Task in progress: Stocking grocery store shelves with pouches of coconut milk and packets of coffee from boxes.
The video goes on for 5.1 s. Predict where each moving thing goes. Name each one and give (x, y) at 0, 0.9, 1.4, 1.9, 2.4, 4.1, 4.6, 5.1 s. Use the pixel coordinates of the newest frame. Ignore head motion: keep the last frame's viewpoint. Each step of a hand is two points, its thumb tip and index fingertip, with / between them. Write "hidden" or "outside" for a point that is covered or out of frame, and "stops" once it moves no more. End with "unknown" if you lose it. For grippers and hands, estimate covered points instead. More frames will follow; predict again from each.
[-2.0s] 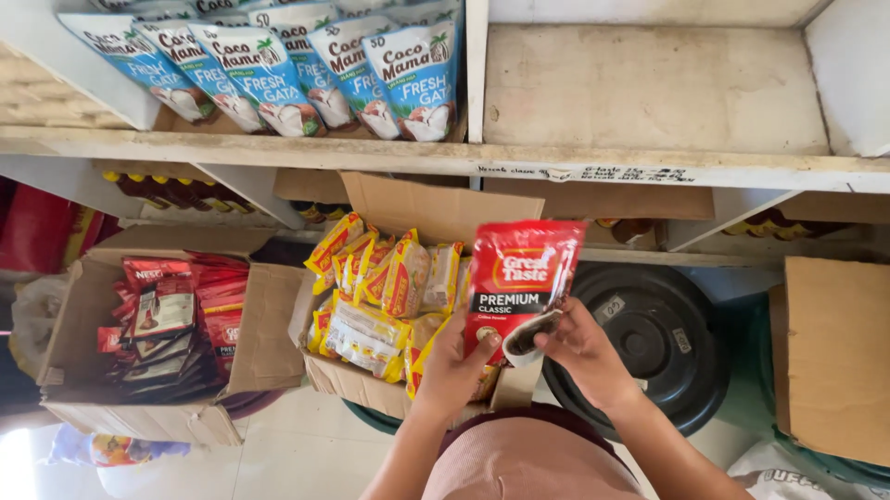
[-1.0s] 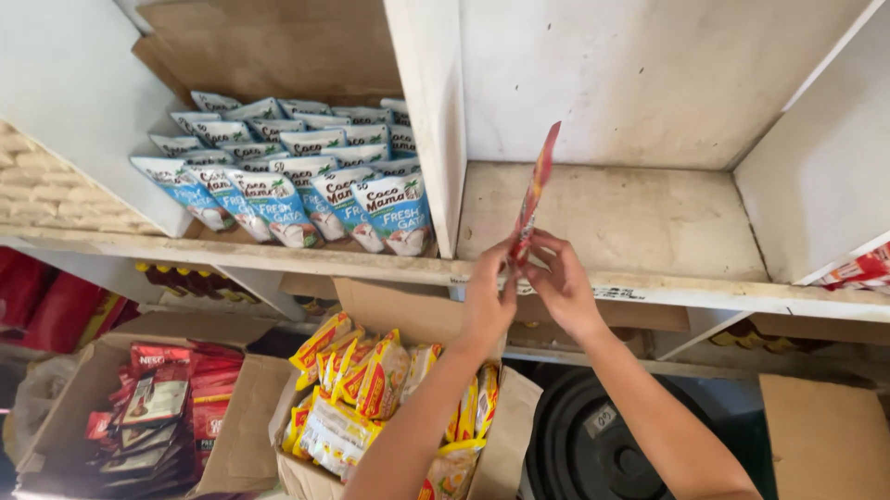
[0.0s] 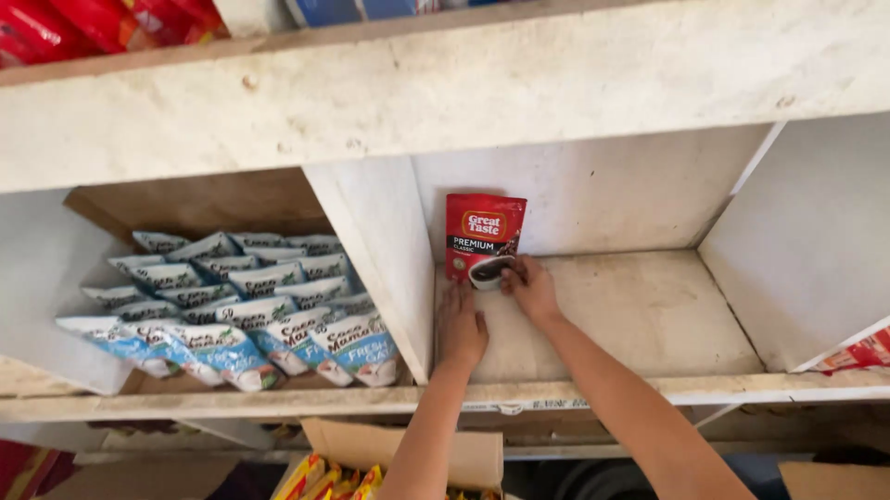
red Great Taste coffee pouch: (483, 240) (465, 241) (461, 236) (460, 237) (462, 235) hidden hidden hidden
left hand: (480, 312)/(463, 280) (480, 317)/(461, 281) (485, 310)/(465, 282) (485, 308)/(463, 279) (485, 306)/(459, 278) outside outside outside
right hand: (504, 271)/(508, 267) (498, 284)/(492, 268) (492, 290)/(493, 256) (489, 289)/(490, 257) (494, 286)/(485, 265) unknown

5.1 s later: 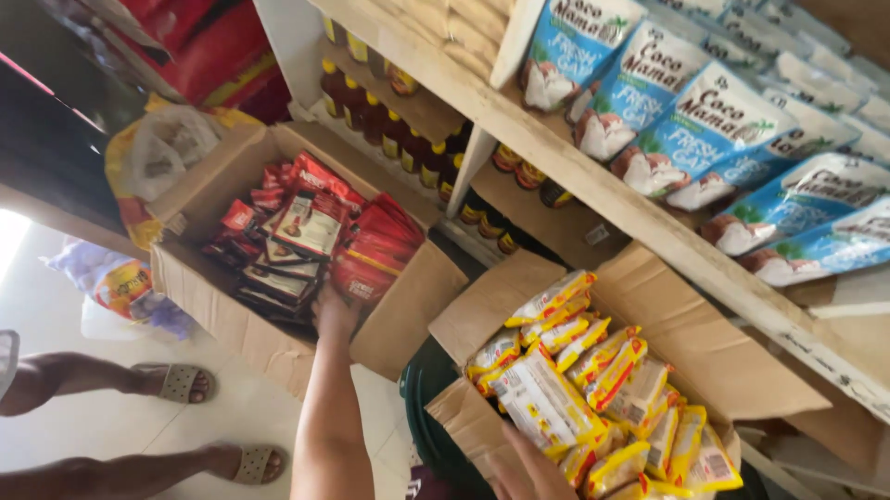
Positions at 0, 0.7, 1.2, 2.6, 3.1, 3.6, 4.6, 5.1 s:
red Great Taste coffee pouch: (359, 278) (337, 279) (440, 365) outside outside outside outside outside
left hand: (361, 301)/(327, 274) (327, 295)/(314, 282) (423, 370)/(423, 358) outside outside outside outside outside

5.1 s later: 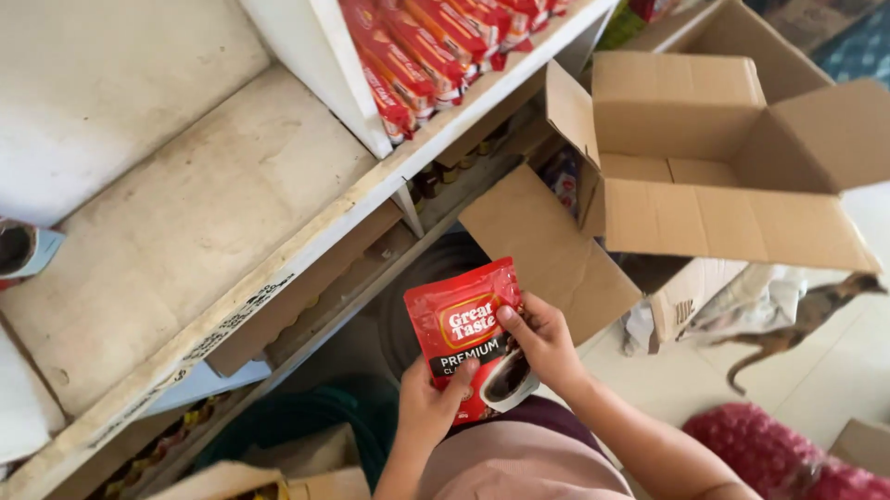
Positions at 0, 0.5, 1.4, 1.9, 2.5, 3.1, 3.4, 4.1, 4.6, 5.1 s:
red Great Taste coffee pouch: (473, 342) (518, 356) (432, 354) (432, 327) (431, 345) (439, 370) (439, 378) (436, 388) (433, 386) (425, 381)
left hand: (474, 365)/(467, 353) (517, 344)/(517, 336) (391, 313)/(408, 310) (424, 403)/(424, 380) (428, 424)/(424, 395) (437, 446)/(438, 413) (430, 429)/(442, 416) (421, 430)/(428, 407) (417, 462)/(413, 416) (405, 469)/(411, 427)
right hand: (505, 311)/(492, 310) (550, 329)/(545, 320) (470, 386)/(468, 381) (453, 400)/(458, 366) (472, 383)/(463, 372) (495, 354)/(477, 350) (482, 362)/(469, 362) (491, 354)/(468, 358) (485, 351)/(466, 351) (474, 349)/(455, 346)

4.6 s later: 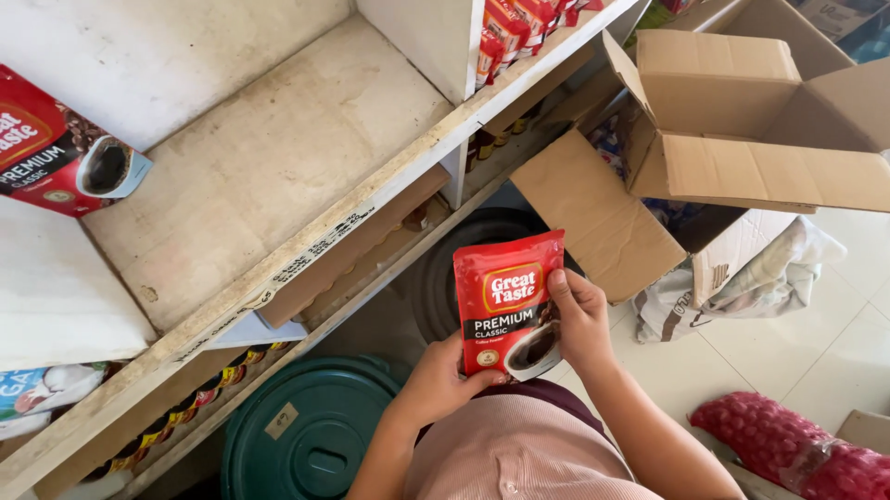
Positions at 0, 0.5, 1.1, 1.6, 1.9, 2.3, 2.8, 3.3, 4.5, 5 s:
red Great Taste coffee pouch: (510, 308) (503, 303) (466, 333) (485, 350) (475, 358) (393, 328) (337, 273) (233, 180) (127, 169) (105, 164)
left hand: (501, 374)/(493, 335) (491, 381)/(491, 346) (418, 289)/(427, 285) (467, 312)/(469, 307) (462, 327)/(462, 320) (321, 321)/(348, 303) (328, 329)/(316, 318) (195, 253)/(172, 244) (195, 237)/(106, 222) (197, 237)/(113, 217)
right hand: (560, 275)/(537, 280) (551, 272)/(528, 274) (500, 326)/(488, 315) (504, 317)/(501, 306) (487, 314)/(486, 314) (448, 362)/(444, 332) (391, 311)/(378, 282) (298, 223)/(287, 198) (200, 181)/(195, 166) (186, 171)/(185, 162)

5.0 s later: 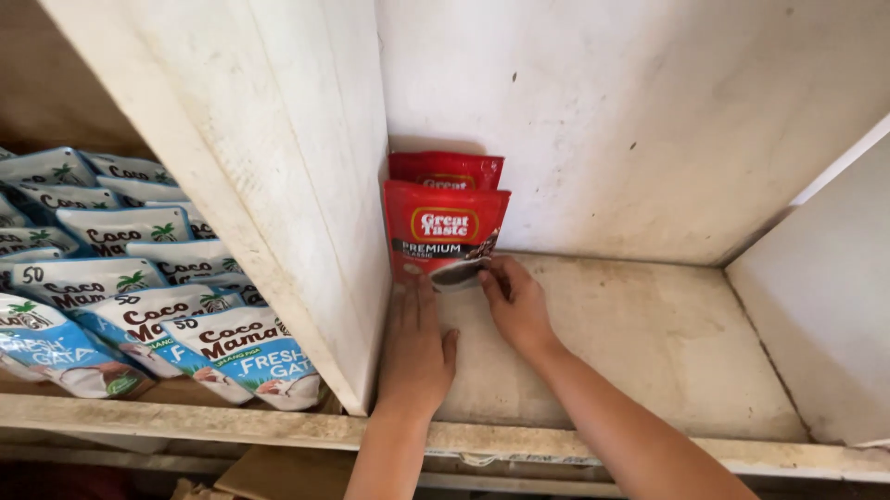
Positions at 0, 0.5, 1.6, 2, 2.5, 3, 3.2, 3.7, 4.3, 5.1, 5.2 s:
red Great Taste coffee pouch: (444, 235) (442, 231) (441, 217) (441, 219) (440, 226) (442, 229) (440, 227) (439, 222) (440, 225) (470, 228) (470, 228)
left hand: (453, 332)/(419, 276) (468, 334)/(435, 284) (470, 315)/(428, 276) (467, 314)/(428, 277) (467, 321)/(428, 283) (470, 318)/(431, 281) (471, 318)/(432, 280) (470, 318)/(449, 277) (471, 317)/(449, 280) outside outside
right hand: (484, 275)/(487, 267) (483, 276)/(491, 271) (469, 289)/(468, 269) (473, 290)/(469, 269) (482, 261)/(479, 236) (484, 255)/(470, 247) (481, 259)/(470, 245) (480, 262)/(477, 233) (501, 255)/(486, 227) outside outside

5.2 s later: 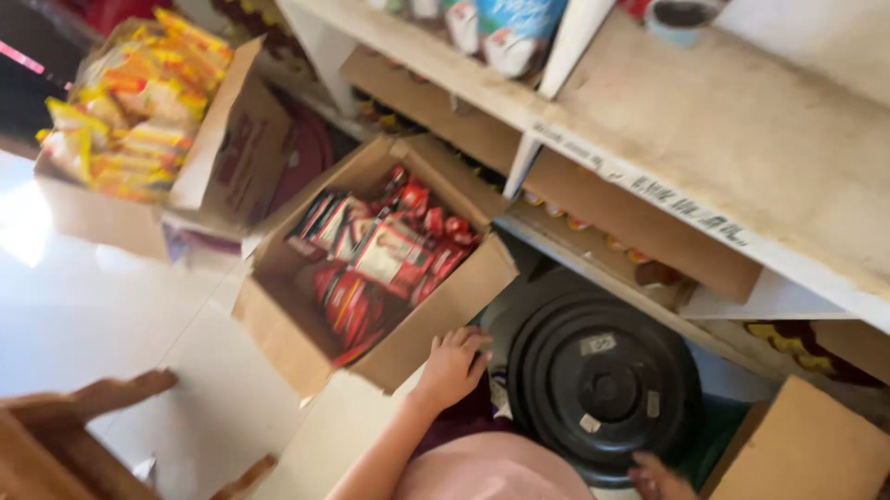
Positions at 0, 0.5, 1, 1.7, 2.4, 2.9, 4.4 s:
red Great Taste coffee pouch: hidden (344, 319) (357, 312) (362, 316) (421, 300) (402, 309) (452, 259)
left hand: (489, 350)/(490, 334) (357, 341)/(356, 332) (366, 328)/(349, 319) (319, 297)/(327, 288) (424, 328)/(423, 318) (380, 267)/(387, 268) (422, 321)/(419, 283)
right hand: (630, 472)/(630, 455) (504, 347)/(501, 326) (460, 340)/(460, 322) (412, 345)/(417, 289) (436, 338)/(444, 305) (418, 362)/(430, 309) (457, 318)/(464, 295)

